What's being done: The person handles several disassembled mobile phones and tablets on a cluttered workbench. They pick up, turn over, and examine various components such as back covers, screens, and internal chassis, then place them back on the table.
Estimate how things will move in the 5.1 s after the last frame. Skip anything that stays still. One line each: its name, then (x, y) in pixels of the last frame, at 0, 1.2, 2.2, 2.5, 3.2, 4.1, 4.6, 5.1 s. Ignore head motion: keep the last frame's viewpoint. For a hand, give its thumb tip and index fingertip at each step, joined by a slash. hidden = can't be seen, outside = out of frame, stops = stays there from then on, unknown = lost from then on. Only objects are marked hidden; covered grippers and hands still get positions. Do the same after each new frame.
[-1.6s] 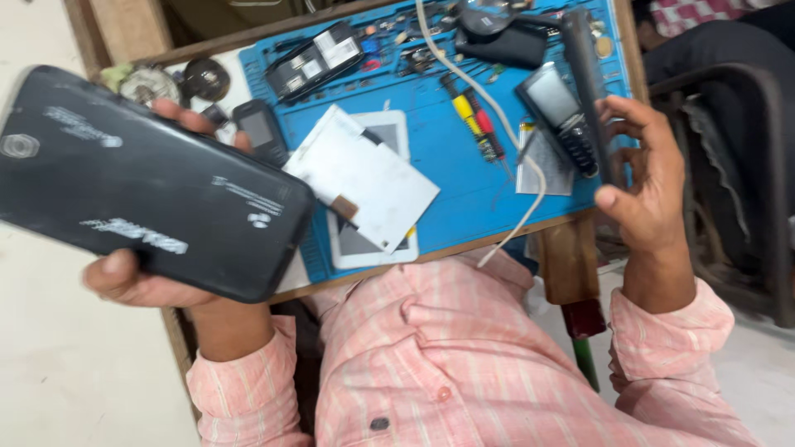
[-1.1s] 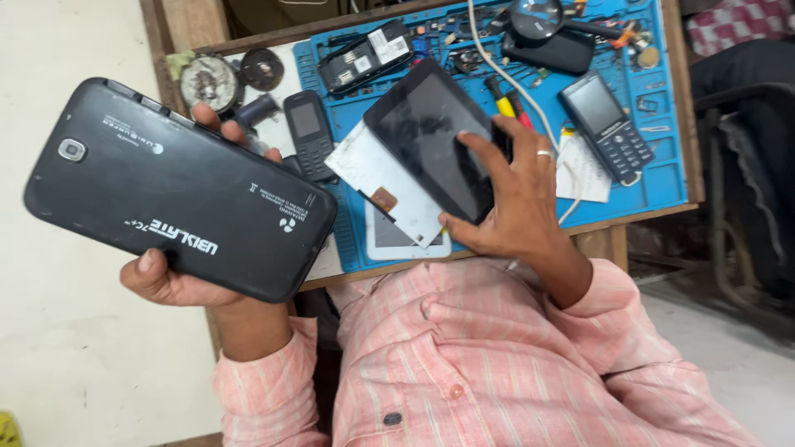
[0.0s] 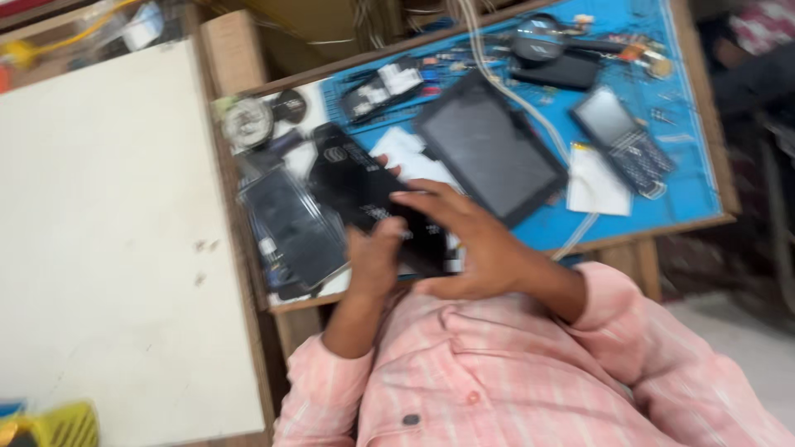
black Ubislate tablet back cover: (375, 201) (353, 217) (420, 169) (347, 233) (334, 251) (449, 136) (451, 140) (473, 127)
clear touchscreen glass with black frame: hidden (396, 194) (377, 205) (374, 201) (374, 200) (390, 202) (377, 193) (268, 178)
left hand: (397, 223)/(374, 166) (430, 232)/(373, 146) (284, 215)/(359, 140) (287, 212)/(376, 150) (288, 199)/(370, 143) (293, 216)/(384, 139) (276, 215)/(357, 130) (165, 242)/(221, 132)
right hand: (417, 294)/(398, 195) (447, 273)/(430, 186) (599, 180)/(499, 129) (524, 226)/(438, 188) (500, 247)/(428, 209) (501, 198)/(526, 111) (481, 213)/(505, 130) (432, 253)/(460, 156)

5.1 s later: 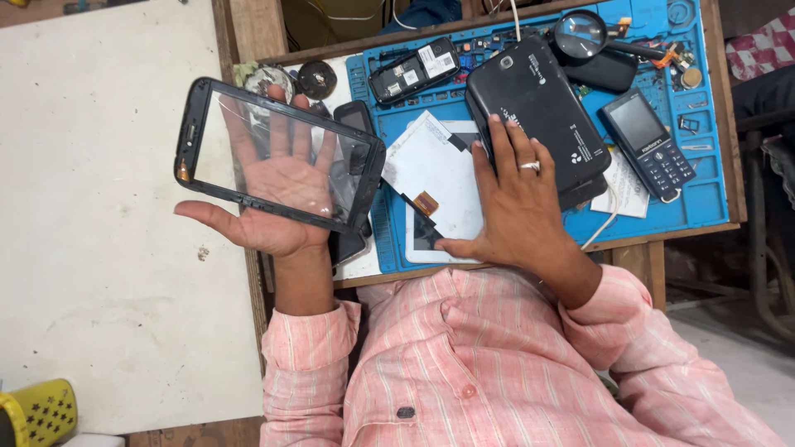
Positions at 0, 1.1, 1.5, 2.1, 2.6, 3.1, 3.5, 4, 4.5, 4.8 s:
clear touchscreen glass with black frame: (280, 155) (405, 183) (403, 183) (410, 180) (415, 177) (418, 176) (414, 171) stops
silver-backed LCD panel: (441, 178) (525, 133) (439, 175) (439, 171) (599, 105) (587, 114) (575, 127) (576, 151) (584, 144) (580, 145)
left hand: (167, 216)/(232, 102) (317, 186)/(389, 111) (351, 185)/(407, 128) (334, 172)/(409, 129) (336, 169)/(421, 117) (337, 167)/(425, 116) (329, 165)/(417, 111) (319, 166)/(406, 116) stops
right hand: (442, 246)/(480, 148) (534, 226)/(537, 110) (445, 247)/(492, 131) (493, 178)/(494, 127) (595, 133)/(519, 119) (604, 136)/(503, 135) (608, 136)/(490, 172) (644, 160)/(475, 165) (682, 147)/(496, 148) (676, 145)/(497, 171)

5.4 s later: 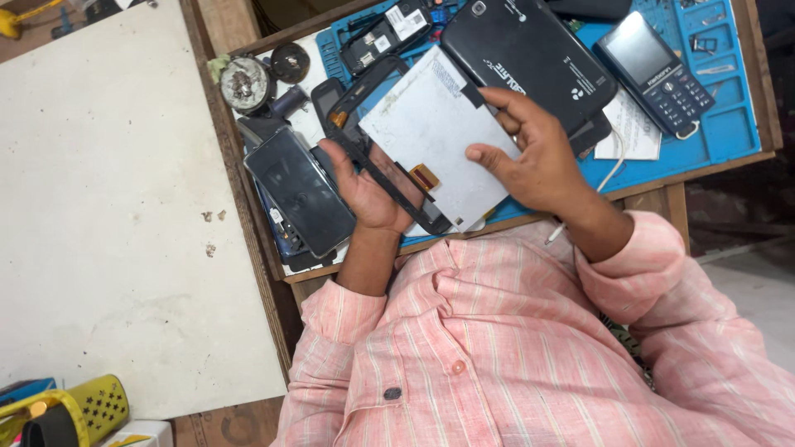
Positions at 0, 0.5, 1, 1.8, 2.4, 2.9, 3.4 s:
clear touchscreen glass with black frame: (400, 147) (407, 147) (420, 151) (423, 153) (425, 152) (422, 154) (400, 151)
silver-backed LCD panel: (440, 138) (423, 147) (431, 151) (435, 154) (438, 153) (453, 138) (791, 15)
left hand: (319, 145)/(396, 98) (336, 142)/(400, 106) (415, 150)/(430, 119) (414, 152)/(436, 121) (411, 147)/(439, 126) (387, 147)/(429, 115) (332, 158)/(397, 90)
right hand: (468, 150)/(477, 95) (450, 152)/(456, 105) (450, 165)/(466, 105) (454, 167)/(469, 106) (478, 145)/(469, 110) (501, 132)/(493, 98) outside

